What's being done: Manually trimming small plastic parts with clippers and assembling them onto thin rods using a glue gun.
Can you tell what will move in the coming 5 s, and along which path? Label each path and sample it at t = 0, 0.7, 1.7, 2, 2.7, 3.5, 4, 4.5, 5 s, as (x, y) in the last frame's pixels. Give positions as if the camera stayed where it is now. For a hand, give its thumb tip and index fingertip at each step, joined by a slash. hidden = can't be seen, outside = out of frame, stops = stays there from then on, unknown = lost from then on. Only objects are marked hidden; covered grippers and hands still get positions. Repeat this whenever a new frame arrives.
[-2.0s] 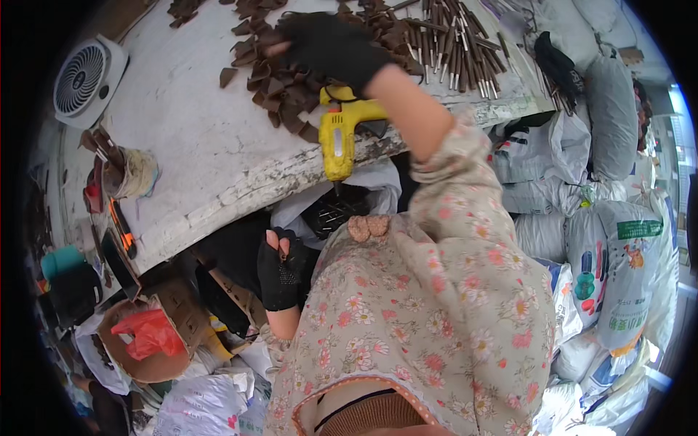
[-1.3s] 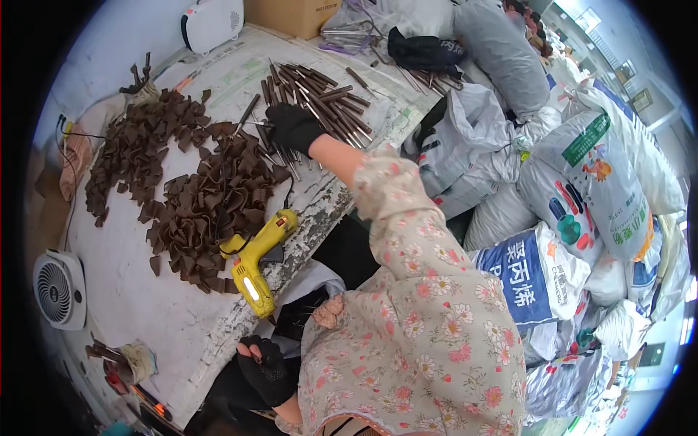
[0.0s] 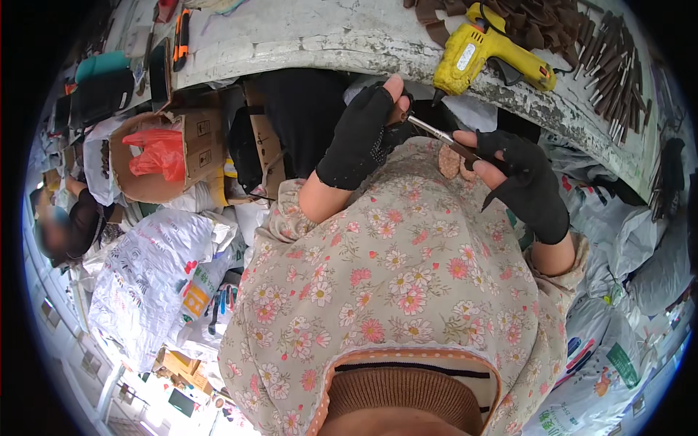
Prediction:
metal rod with brown handle: (449, 141) (449, 156) hidden hidden hidden hidden hidden hidden hidden
small brown plastic tip: (397, 113) (415, 138) hidden hidden hidden hidden hidden hidden hidden
metal rod with brown handle: hidden hidden hidden hidden (589, 91) (517, 60) (521, 63) (455, 150) (452, 162)
small brown plastic tip: hidden hidden hidden (410, 15) (373, 70) (421, 120) (426, 117) (406, 120) (412, 142)
left hand: (394, 81)/(395, 102) (411, 125)/(410, 124) (414, 34)/(419, 14) (410, 21)/(406, 4) (377, 71)/(374, 56) (415, 122)/(416, 115) (422, 119)/(425, 114) (401, 93)/(406, 122) (417, 120)/(407, 124)
right hand: (480, 166)/(468, 137) (454, 170)/(440, 147) (578, 91)/(583, 82) (589, 52)/(606, 54) (592, 87)/(599, 71) (498, 79)/(520, 44) (511, 77)/(520, 43) (475, 173)/(465, 136) (478, 185)/(465, 159)

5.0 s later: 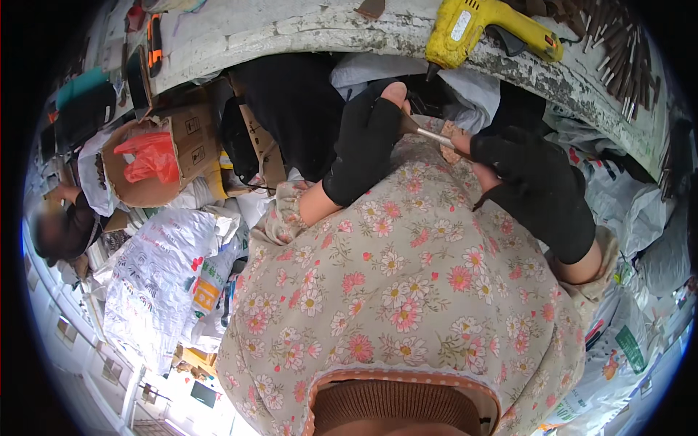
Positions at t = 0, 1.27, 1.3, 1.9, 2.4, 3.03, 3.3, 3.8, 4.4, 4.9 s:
metal rod with brown handle: hidden hidden hidden (613, 59) (528, 21) (523, 29) (484, 77) (454, 137) (434, 139) hidden
small brown plastic tip: (371, 8) outside outside (404, 88) (422, 96) (421, 94) (400, 98) (399, 113) (405, 122) hidden
left hand: (411, 100)/(400, 103) (374, 15)/outside (377, 12)/outside (390, 86)/(392, 77) (412, 97)/(415, 92) (406, 88)/(413, 86) (372, 70)/(398, 85) (394, 77)/(408, 103) (409, 112)/(408, 116) (417, 28)/(420, 8)
right hand: (484, 170)/(468, 142) (599, 54)/(600, 54) (613, 57)/(617, 58) (607, 67)/(601, 61) (520, 49)/(540, 15) (512, 49)/(524, 15) (493, 110)/(494, 67) (482, 165)/(470, 136) (460, 161)/(441, 134) (412, 88)/(402, 88)

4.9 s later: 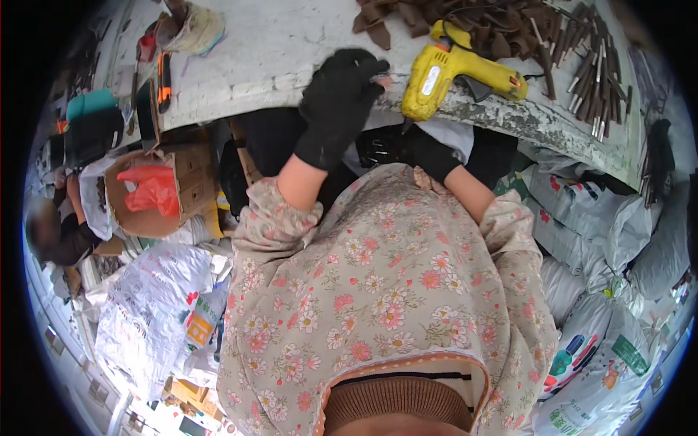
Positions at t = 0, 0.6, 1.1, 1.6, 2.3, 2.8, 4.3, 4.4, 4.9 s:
yellow hot glue gun: (441, 68) (441, 68) (424, 68) (429, 67) stops
metal rod with brown handle: hidden (537, 52) (475, 69) (476, 72) (410, 177) (407, 193) hidden hidden hidden
small brown plastic tip: (380, 36) (372, 115) (389, 150) (394, 146) (367, 157) (371, 180) hidden hidden hidden
metal rod with brown handle: hidden hidden hidden hidden hidden hidden (543, 72) (543, 77) (418, 141)
left hand: (383, 87)/(384, 68) (360, 109)/(364, 107) (381, 148)/(387, 145) (382, 143)/(388, 140) (357, 129)/(372, 146) (367, 145)/(374, 173) (373, 154)/(379, 147) (381, 159)/(386, 150) (404, 136)/(412, 137)
right hand: (388, 137)/(380, 138) (532, 54)/(545, 39) (465, 82)/(477, 48) (470, 89)/(477, 53) (436, 196)/(418, 171) (429, 208)/(411, 187) (548, 83)/(544, 64) (545, 84)/(545, 70) (417, 147)/(420, 120)

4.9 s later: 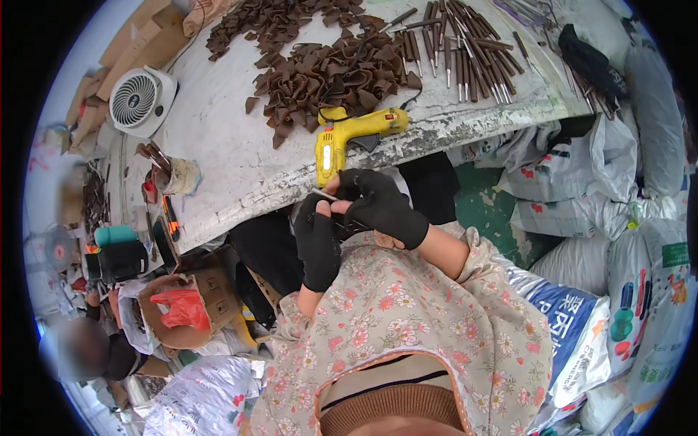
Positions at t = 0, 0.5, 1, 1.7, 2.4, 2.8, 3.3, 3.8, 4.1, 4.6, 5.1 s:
metal rod with brown handle: (336, 199) (325, 215) (344, 255) (353, 223) (387, 189) (393, 184) (392, 136) (366, 128) (380, 121) (355, 212) (366, 235)
small brown plastic tip: hidden hidden hidden hidden (285, 120) (281, 141) (328, 218) (338, 213) (338, 210) (323, 225) (329, 232)
left hand: (323, 200)/(333, 199) (234, 173)/(244, 165) (216, 185)/(230, 180) (316, 206)/(323, 195) (296, 123)/(280, 119) (280, 149)/(271, 146) (322, 223)/(322, 215) (331, 219)/(335, 212) (331, 213)/(336, 207) (307, 213)/(320, 221) (315, 214)/(330, 225)
right hand: (336, 204)/(331, 184) (339, 232)/(336, 240) (358, 246)/(344, 266) (362, 225)/(346, 233) (392, 196)/(375, 200) (395, 190)/(381, 193) (390, 151)/(389, 136) (365, 148)/(369, 114) (392, 135)/(367, 109) (373, 222)/(358, 203) (387, 240)/(368, 228)

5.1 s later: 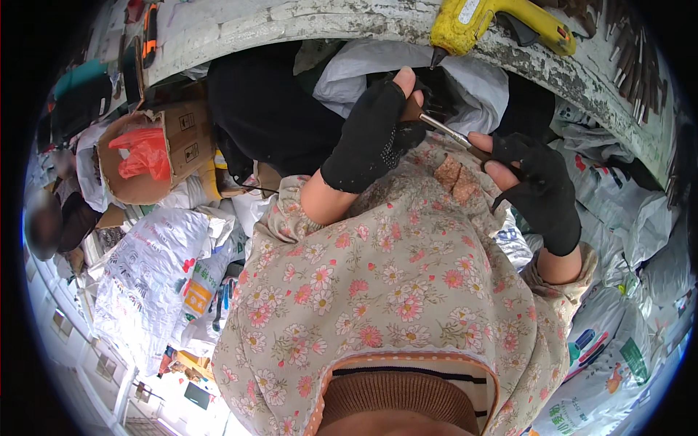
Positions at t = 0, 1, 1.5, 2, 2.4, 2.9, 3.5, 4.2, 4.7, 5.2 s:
metal rod with brown handle: hidden hidden hidden hidden (576, 34) (537, 9) (491, 68) (454, 137) (463, 138) (449, 144)
small brown plastic tip: hidden outside outside (401, 72) (423, 83) (429, 82) (399, 92) (404, 107) (400, 105) (407, 121)
left hand: (400, 72)/(414, 99) (386, 76)/(389, 62) outside (378, 82)/(384, 75) (412, 89)/(414, 82) (418, 81)/(422, 77) (383, 66)/(404, 76) (401, 65)/(399, 97) (394, 60)/(408, 95) (407, 79)/(413, 96)
right hand: (494, 171)/(480, 141) (415, 112)/(409, 84) (556, 70)/(557, 51) (621, 38)/(617, 32) (572, 43)/(579, 15) (526, 47)/outside (497, 97)/(497, 62) (480, 165)/(463, 134) (489, 169)/(492, 144) (471, 168)/(457, 140)

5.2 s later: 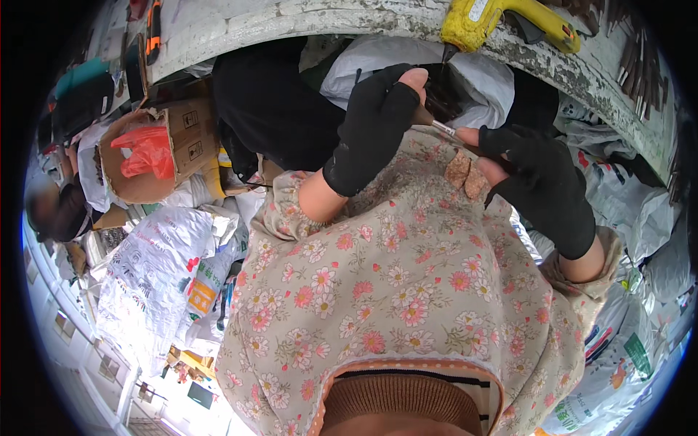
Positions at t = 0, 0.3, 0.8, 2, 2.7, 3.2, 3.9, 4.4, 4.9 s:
metal rod with brown handle: (462, 138) (456, 125) hidden hidden hidden hidden hidden hidden hidden
metal rod with brown handle: hidden hidden hidden (608, 61) (535, 10) (485, 87) (458, 128) (425, 106) hidden
small brown plastic tip: hidden hidden hidden (431, 82) (437, 81) (409, 83) (421, 108) (394, 93) hidden
left hand: (421, 74)/(425, 91) (421, 89)/(421, 96) (436, 31)/(432, 3) (425, 87)/(423, 73) (425, 82)/(425, 75) (394, 49)/(415, 72) (418, 85)/(421, 84) (401, 135)/(390, 125) (323, 251)/(317, 251)
right hand: (484, 162)/(470, 134) (467, 147)/(453, 118) (402, 103)/(393, 86) (613, 56)/(613, 34) (543, 46)/(548, 8) (511, 115)/(506, 81) (481, 150)/(464, 116) (437, 124)/(430, 101) (414, 119)/(408, 93)

